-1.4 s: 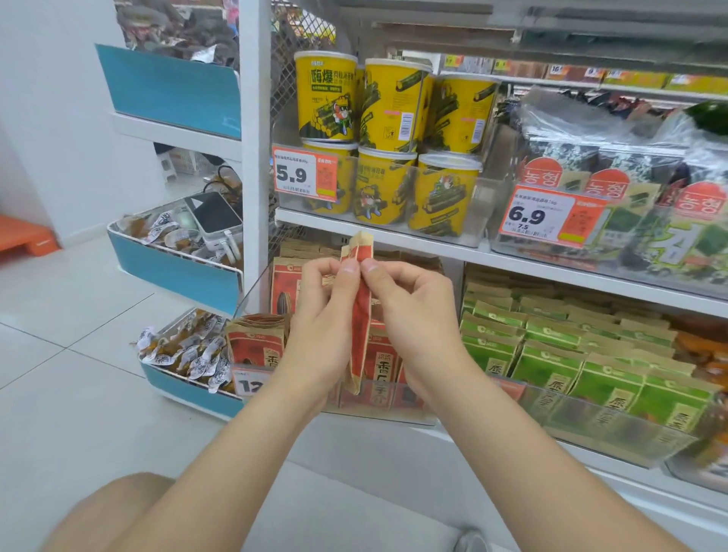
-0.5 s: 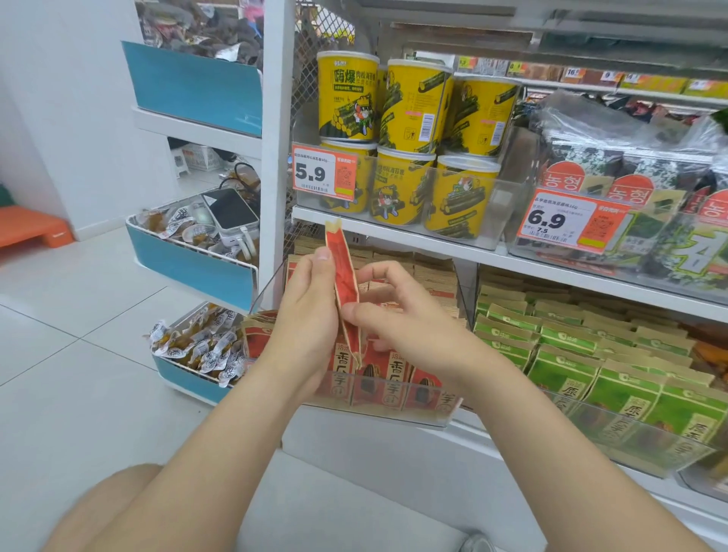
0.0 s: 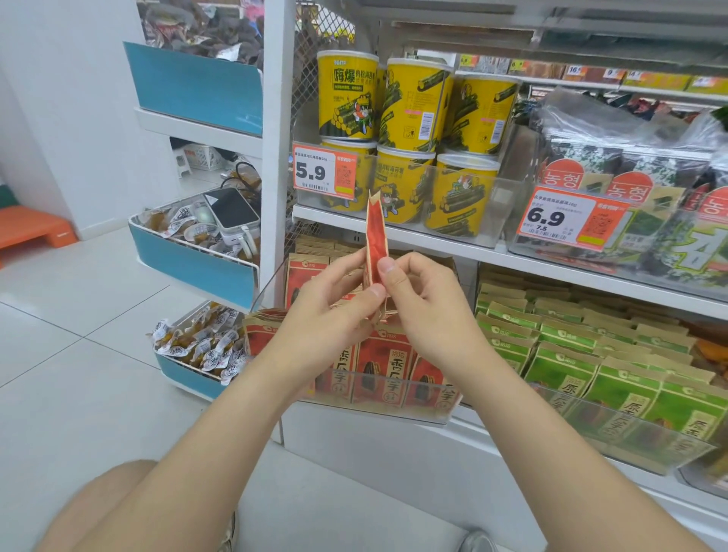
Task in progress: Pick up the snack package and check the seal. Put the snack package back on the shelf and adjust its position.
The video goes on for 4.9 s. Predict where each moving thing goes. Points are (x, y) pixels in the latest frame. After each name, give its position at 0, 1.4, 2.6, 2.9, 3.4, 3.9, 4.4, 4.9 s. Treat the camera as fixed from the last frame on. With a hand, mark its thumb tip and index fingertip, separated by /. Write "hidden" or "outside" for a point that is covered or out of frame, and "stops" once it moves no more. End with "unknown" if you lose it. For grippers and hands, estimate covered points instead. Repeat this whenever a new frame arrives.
red and tan sunflower seed packet: (377, 253) (371, 290) (367, 325) (355, 321) (369, 318) (360, 331) (358, 329) (370, 328)
left hand: (380, 286)/(387, 248) (340, 273)/(366, 284) (357, 276)/(358, 266) (369, 292)/(353, 271) (385, 305)/(365, 288) (343, 270)/(365, 277) (349, 265)/(344, 274) (358, 272)/(377, 276)
right hand: (381, 257)/(379, 286) (394, 261)/(396, 252) (389, 279)/(379, 299) (382, 288)/(367, 298) (396, 276)/(385, 295) (383, 267)/(371, 296) (370, 283)/(364, 295) (377, 284)/(374, 296)

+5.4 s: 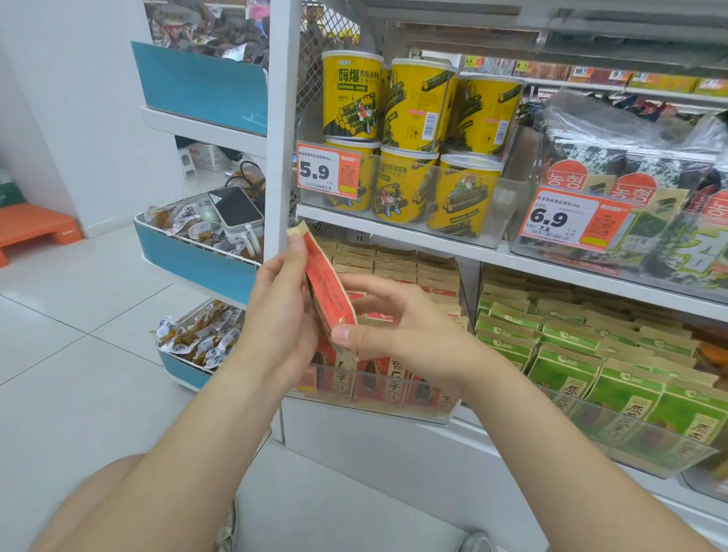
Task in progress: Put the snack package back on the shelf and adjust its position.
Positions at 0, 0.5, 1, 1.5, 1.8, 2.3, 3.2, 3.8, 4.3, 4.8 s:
red and tan sunflower seed packet: (326, 296) (362, 248) (347, 258) (357, 267) (361, 275) (361, 274) (342, 274) (361, 321) (381, 311) (366, 295)
left hand: (300, 234)/(314, 255) (368, 283)/(365, 288) (382, 277)/(334, 266) (378, 310)/(342, 273) (366, 316)/(349, 296) (353, 287)/(342, 271) (331, 241)/(370, 276) (346, 275)/(376, 292) (387, 331)/(387, 297) (362, 351)/(362, 321)
right hand: (335, 334)/(325, 290) (383, 268)/(374, 288) (376, 278)/(355, 293) (372, 285)/(371, 311) (372, 278)/(382, 309) (383, 269)/(383, 299) (341, 336)/(369, 348) (370, 274)/(373, 273) (409, 247)/(406, 277) (382, 261)/(402, 239)

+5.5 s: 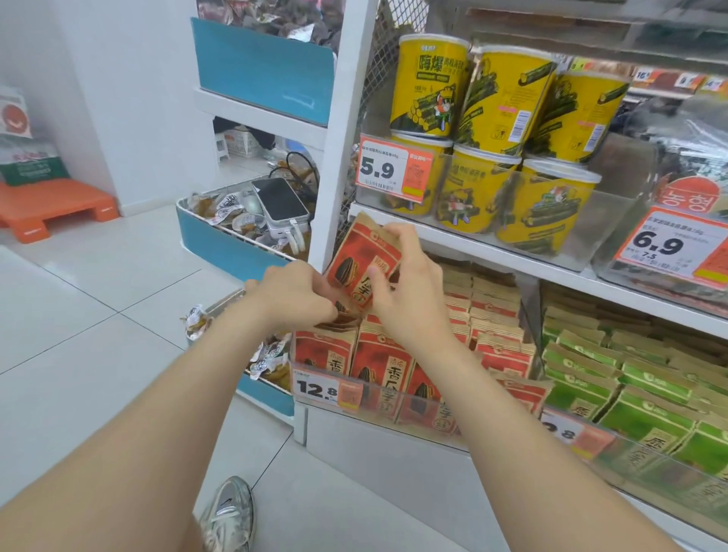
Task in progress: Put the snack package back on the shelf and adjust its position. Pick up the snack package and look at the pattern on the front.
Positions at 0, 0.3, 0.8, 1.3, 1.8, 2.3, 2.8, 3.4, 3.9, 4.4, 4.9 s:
red and tan sunflower seed packet: (362, 264) (352, 265) (342, 277) (339, 314) (339, 317) (358, 329) stops
red and tan sunflower seed packet: hidden hidden hidden (341, 274) (339, 273) (444, 226) (458, 326) (477, 342) (506, 333) (478, 314) (483, 264)
left hand: (333, 315)/(338, 313) (335, 327)/(348, 314) (330, 293)/(326, 306) (325, 302)/(341, 299) (324, 301)/(340, 306) (327, 263)/(348, 258) (422, 267)/(418, 265) (469, 264)/(469, 278) (478, 283)/(494, 267) (445, 271)/(459, 255) (454, 299)/(467, 244)
right hand: (375, 267)/(381, 234) (367, 264)/(371, 238) (364, 262)/(353, 255) (367, 263)/(363, 255) (360, 256)/(355, 246) (476, 210)/(474, 190) (479, 260)/(468, 253) (475, 281)/(457, 287) (500, 269)/(489, 274) (453, 286)/(457, 258) (463, 281)/(458, 293)

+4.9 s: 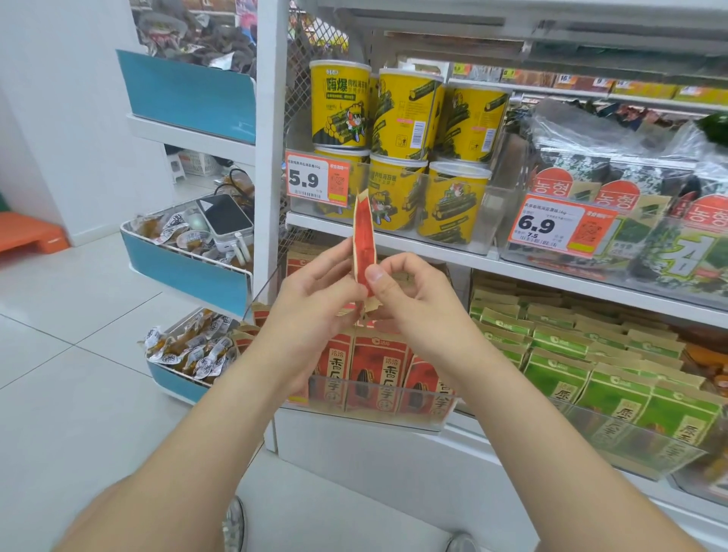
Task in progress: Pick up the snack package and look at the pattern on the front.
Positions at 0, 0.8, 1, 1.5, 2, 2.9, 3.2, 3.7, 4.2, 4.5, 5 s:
red and tan sunflower seed packet: (364, 253) (385, 265) (383, 271) (364, 287) (370, 278) (387, 283) (393, 286) (372, 317) (384, 336) (378, 341) (365, 326)
left hand: (365, 287)/(373, 239) (376, 302)/(377, 264) (372, 281)/(376, 271) (338, 270)/(367, 273) (349, 271)/(373, 277) (376, 319)/(395, 301) (381, 313)/(395, 300) (381, 287)/(375, 282) (393, 294)/(366, 277) (369, 296)/(365, 313) (359, 281)/(373, 279)
right hand: (370, 271)/(371, 282) (393, 271)/(393, 296) (388, 282)/(395, 305) (369, 292)/(381, 283) (382, 287)/(378, 282) (379, 278)/(379, 292) (393, 278)/(386, 290) (375, 312)/(361, 308) (396, 285)/(403, 319) (393, 300)/(408, 329) (383, 277)/(374, 318)

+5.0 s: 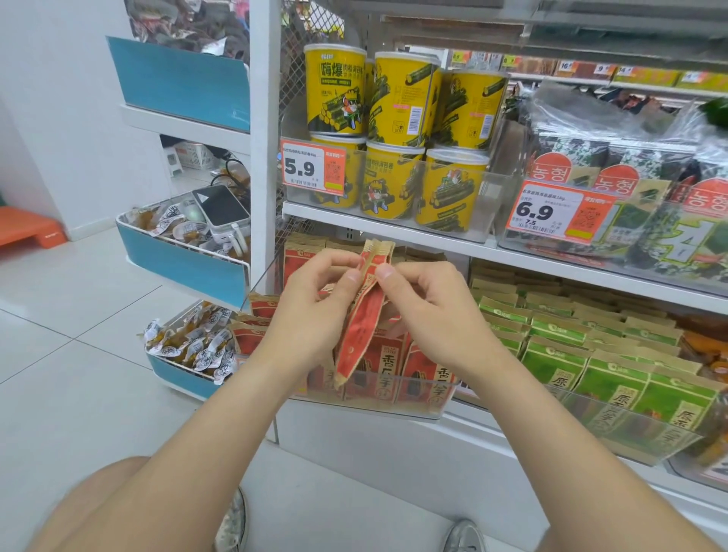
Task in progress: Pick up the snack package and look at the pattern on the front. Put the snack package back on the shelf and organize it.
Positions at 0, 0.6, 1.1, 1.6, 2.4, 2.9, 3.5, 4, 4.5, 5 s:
red and tan sunflower seed packet: (362, 313) (366, 315) (346, 293) (367, 237) (372, 250) (363, 245) (358, 238) (381, 254) (368, 309) (379, 268)
left hand: (356, 269)/(369, 266) (366, 271)/(380, 276) (334, 253)/(343, 267) (368, 269)/(373, 237) (371, 284)/(366, 249) (333, 258)/(366, 258) (331, 263)/(361, 260) (368, 292)/(383, 279) (354, 259)/(377, 293) (340, 243)/(353, 270)
right hand: (379, 264)/(371, 306) (381, 268)/(381, 286) (345, 318)/(336, 253) (381, 260)/(387, 279) (382, 259)/(384, 292) (369, 285)/(404, 232) (374, 308)/(366, 276) (413, 243)/(398, 251) (399, 259)/(382, 280) (432, 257)/(415, 260)

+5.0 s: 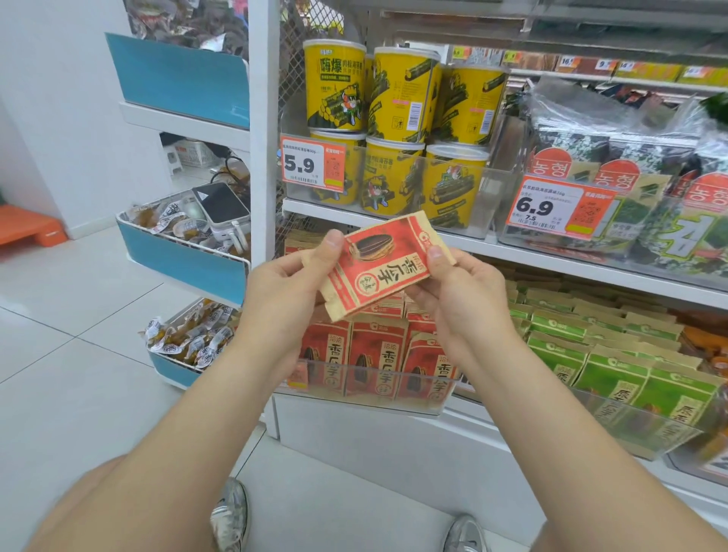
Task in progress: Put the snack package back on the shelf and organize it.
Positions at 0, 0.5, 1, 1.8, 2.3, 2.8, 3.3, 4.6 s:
red and tan sunflower seed packet: hidden hidden hidden (279, 314) (283, 306) (281, 305) (281, 305) (249, 319)
red and tan sunflower seed packet: (379, 264) (355, 300) (352, 282) (293, 250) (272, 253) (273, 271) (268, 270) (258, 300)
red and tan sunflower seed packet: (296, 247) hidden hidden hidden hidden hidden (270, 245) (343, 284)
left hand: (340, 239)/(353, 266) (323, 231)/(344, 251) (313, 226)/(321, 249) (284, 297)/(285, 292) (276, 292)/(285, 276) (280, 297)/(274, 282) (262, 297)/(292, 288) (340, 233)/(353, 237)
right hand: (432, 253)/(414, 256) (367, 279)/(365, 263) (370, 259)/(391, 234) (311, 245)/(319, 239) (299, 256)/(297, 246) (296, 267)/(287, 261) (304, 267)/(299, 252) (369, 223)/(386, 215)

